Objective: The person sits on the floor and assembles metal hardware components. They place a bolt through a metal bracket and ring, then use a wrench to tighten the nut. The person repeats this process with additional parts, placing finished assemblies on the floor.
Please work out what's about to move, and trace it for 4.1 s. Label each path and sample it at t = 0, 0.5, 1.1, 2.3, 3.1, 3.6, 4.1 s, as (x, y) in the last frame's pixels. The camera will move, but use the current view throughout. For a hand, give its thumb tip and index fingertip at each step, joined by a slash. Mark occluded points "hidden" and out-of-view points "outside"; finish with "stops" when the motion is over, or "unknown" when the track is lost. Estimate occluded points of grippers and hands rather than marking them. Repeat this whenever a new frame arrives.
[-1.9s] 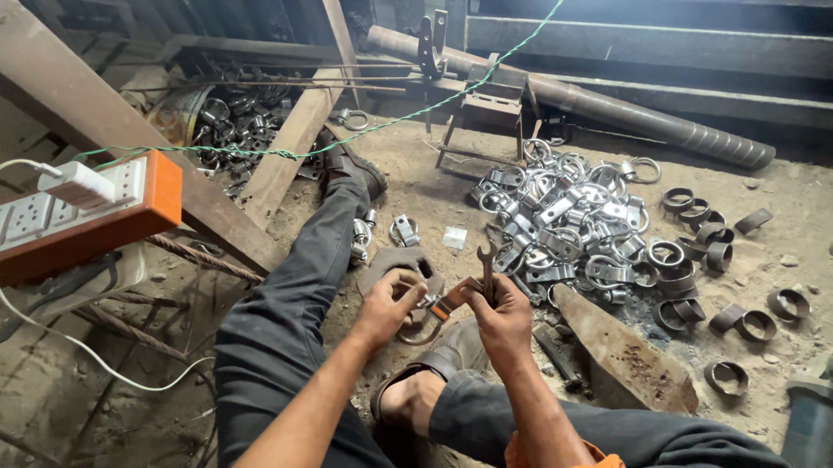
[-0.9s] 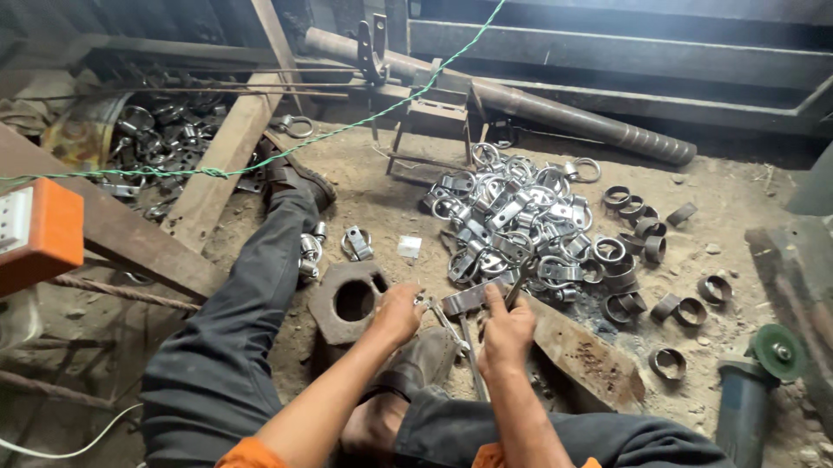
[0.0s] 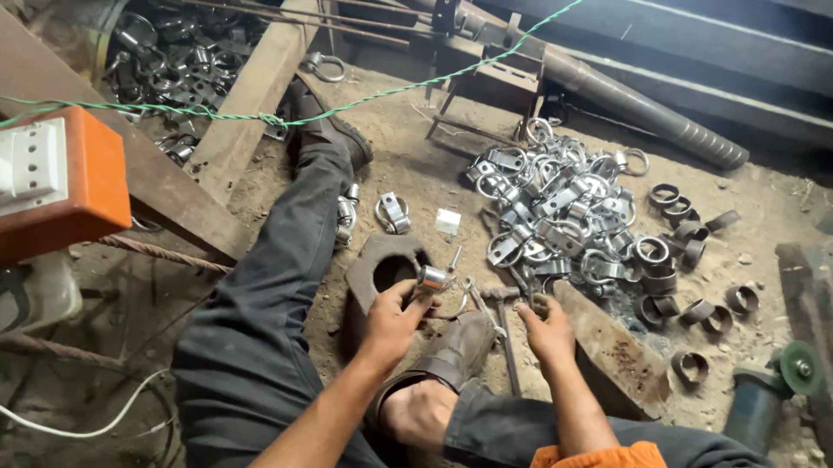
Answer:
folded steel bracket: (429, 283) (423, 281) (411, 277) (413, 292) (418, 290) (412, 279) (398, 271)
hammer: (505, 335) (502, 326) (509, 307) (500, 292) (495, 293) stops
left hand: (432, 294)/(437, 292) (425, 291)/(431, 293) (415, 290)/(422, 287) (406, 302)/(405, 284) (411, 300)/(409, 282) (413, 291)/(411, 272) (403, 282)/(405, 273)
right hand: (521, 306)/(532, 302) (501, 350)/(518, 341) (527, 327)/(540, 323) (504, 319)/(509, 320) stops

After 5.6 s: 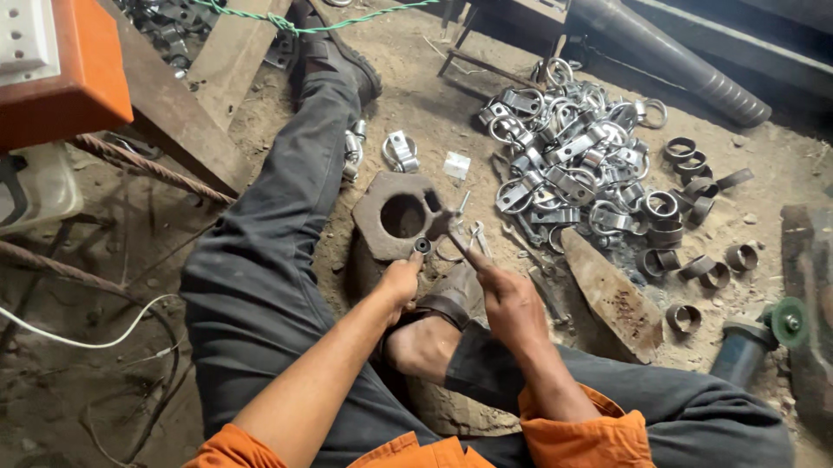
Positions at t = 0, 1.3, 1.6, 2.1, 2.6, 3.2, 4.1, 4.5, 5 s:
folded steel bracket: (420, 248) (423, 249) (419, 249) (428, 239) (430, 239) (426, 248) (427, 248) (430, 237) (434, 231)
hammer: (458, 241) (483, 221) (463, 245) (503, 241) (489, 243) (473, 252) (479, 254) (499, 248) (516, 256)
left hand: (420, 253)/(426, 275) (419, 254)/(424, 271) (418, 254)/(424, 271) (429, 257)/(426, 249) (431, 257)/(428, 249) (417, 258)/(410, 254) (416, 260)/(409, 256) (426, 252)/(423, 253) (436, 251)/(434, 250)
right hand: (486, 281)/(477, 263) (500, 268)/(499, 240) (486, 278)/(486, 254) (510, 270)/(517, 253) (504, 273)/(509, 255) (493, 281)/(493, 259) (495, 283)/(495, 260) (513, 279)/(519, 257) (531, 284)/(532, 263)

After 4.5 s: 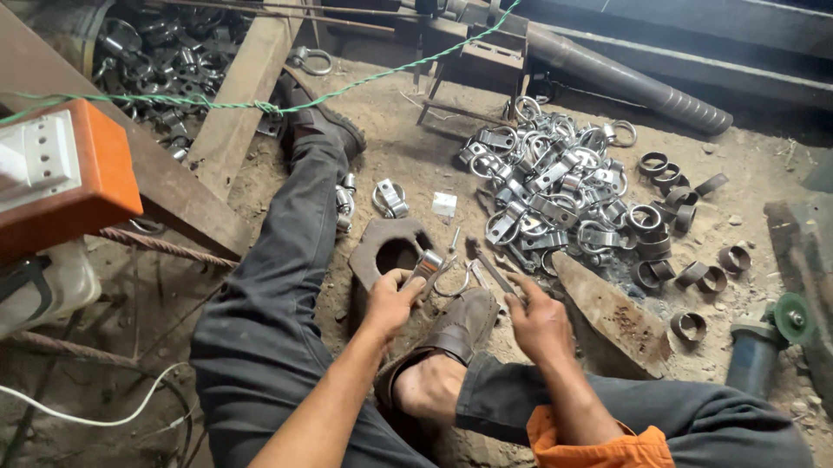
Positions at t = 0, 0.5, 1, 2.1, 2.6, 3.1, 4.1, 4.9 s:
folded steel bracket: (426, 266) (428, 262) (425, 266) hidden (419, 316) stops
U-shaped steel ring: (452, 281) (452, 281) (452, 281) (440, 262) (426, 244) (405, 243) (404, 246) (401, 257)
hammer: (491, 269) (512, 275) (519, 277) hidden (517, 273) (515, 265) (579, 165) (520, 228)
left hand: (423, 281)/(422, 282) (432, 279)/(431, 278) (436, 287)/(432, 273) (425, 267)/(428, 266) (404, 246)/(416, 250) (393, 242)/(403, 244) (398, 254)/(395, 256) (387, 248)/(385, 238)
right hand: (508, 298)/(512, 276) (529, 301)/(528, 281) (499, 290)/(504, 278) (468, 253)/(456, 243) (524, 286)/(527, 274) (530, 275)/(531, 274) (575, 222)/(551, 230) (516, 251)/(513, 268)

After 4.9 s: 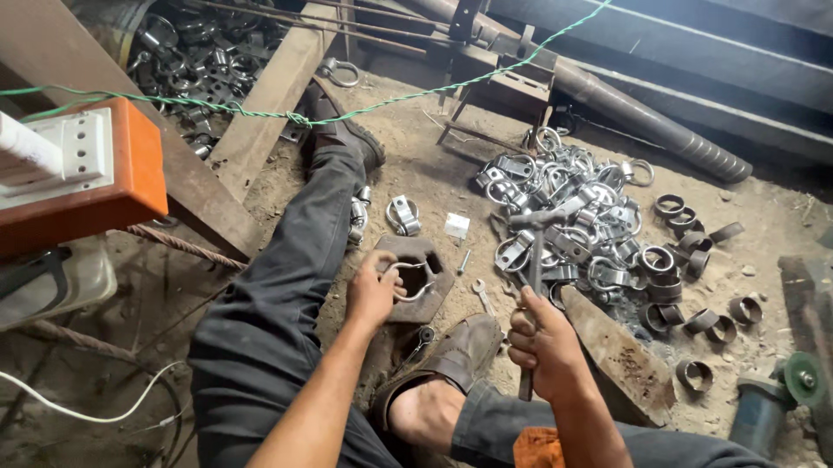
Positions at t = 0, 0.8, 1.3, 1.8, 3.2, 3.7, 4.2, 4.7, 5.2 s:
U-shaped steel ring: (410, 281) (411, 270) (418, 267) (418, 266) (498, 292) (511, 295) (493, 287) (437, 302) (426, 288)
hammer: (535, 266) (517, 266) (482, 273) (491, 273) hidden hidden (568, 337) (527, 296) (522, 298)
left hand: (397, 270)/(396, 260) (406, 275)/(401, 269) (412, 278)/(407, 276) (411, 275)/(405, 277) (464, 296)/(434, 236) (504, 283)/(486, 234) (493, 343)/(497, 310) (414, 305)/(422, 300) (404, 295)/(409, 289)
right hand: (529, 290)/(524, 307) (508, 301)/(511, 318) (484, 303)/(470, 325) (476, 315)/(473, 330) (520, 300)/(510, 303) (532, 304)/(520, 308) (514, 309)/(501, 314) (536, 312)/(537, 313) (528, 324)/(537, 317)

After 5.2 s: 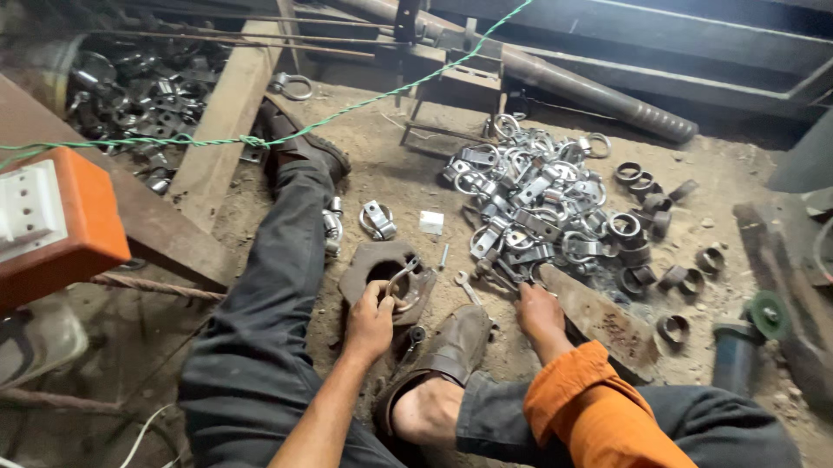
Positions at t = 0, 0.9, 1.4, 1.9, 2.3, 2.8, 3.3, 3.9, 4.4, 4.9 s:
U-shaped steel ring: (409, 287) (412, 287) (412, 285) (409, 289) (410, 269) (425, 283) (406, 284) (395, 288) (393, 290) (388, 288)
hammer: (505, 279) (494, 264) (484, 249) (518, 234) (477, 247) (508, 282) (513, 311) stops
left hand: (388, 297)/(392, 290) (396, 298)/(395, 292) (398, 296)/(394, 300) (390, 296)/(391, 301) (390, 295)/(388, 300) (409, 286)/(415, 286) (398, 300)/(398, 272) (383, 288)/(391, 268) (381, 285)/(390, 271) (374, 283)/(380, 266)
right hand: (515, 304)/(522, 296) (507, 274)/(507, 287) (510, 301)/(496, 326) (539, 288)/(520, 307) (484, 292)/(482, 311) (523, 299)/(529, 295) (438, 334)/(449, 321) (420, 334)/(437, 321) (418, 336)/(433, 319) (416, 346)/(436, 334)

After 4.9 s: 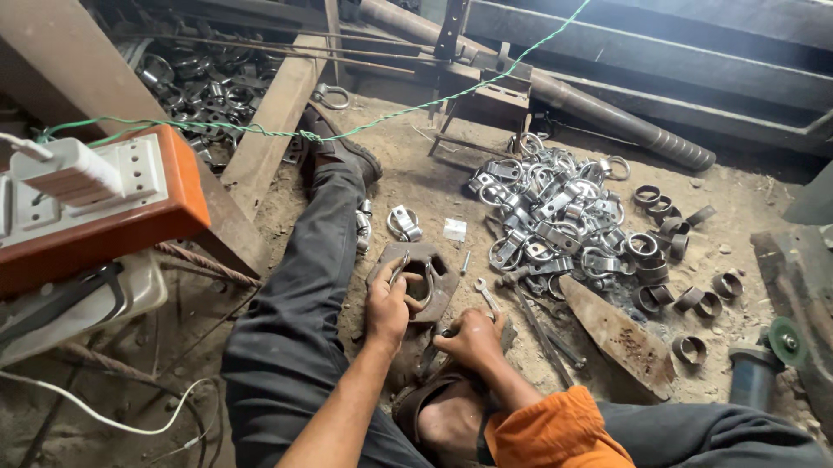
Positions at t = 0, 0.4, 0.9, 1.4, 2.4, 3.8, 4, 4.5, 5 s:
folded steel bracket: (431, 351) (487, 306) hidden hidden (542, 331) (540, 306) (541, 304) (464, 239) (426, 203)
U-shaped steel ring: (414, 283) (427, 302) (429, 312) (429, 315) (465, 351) (479, 360) (482, 358) (442, 305) (430, 299)
left hand: (402, 278)/(408, 261) (424, 280)/(429, 271) (433, 300)/(437, 287) (424, 302)/(429, 292) (478, 341)/(484, 336) (496, 339)/(492, 331) (500, 337)/(495, 332) (437, 281)/(444, 271) (418, 266)/(429, 261)
right hand: (436, 343)/(455, 333) (479, 308)/(479, 292) (500, 386)/(495, 377) (485, 404)/(480, 387) (508, 366)/(500, 348) (511, 300)/(507, 293) (512, 299)/(508, 289) (508, 291)/(504, 287) (463, 271)/(462, 263)

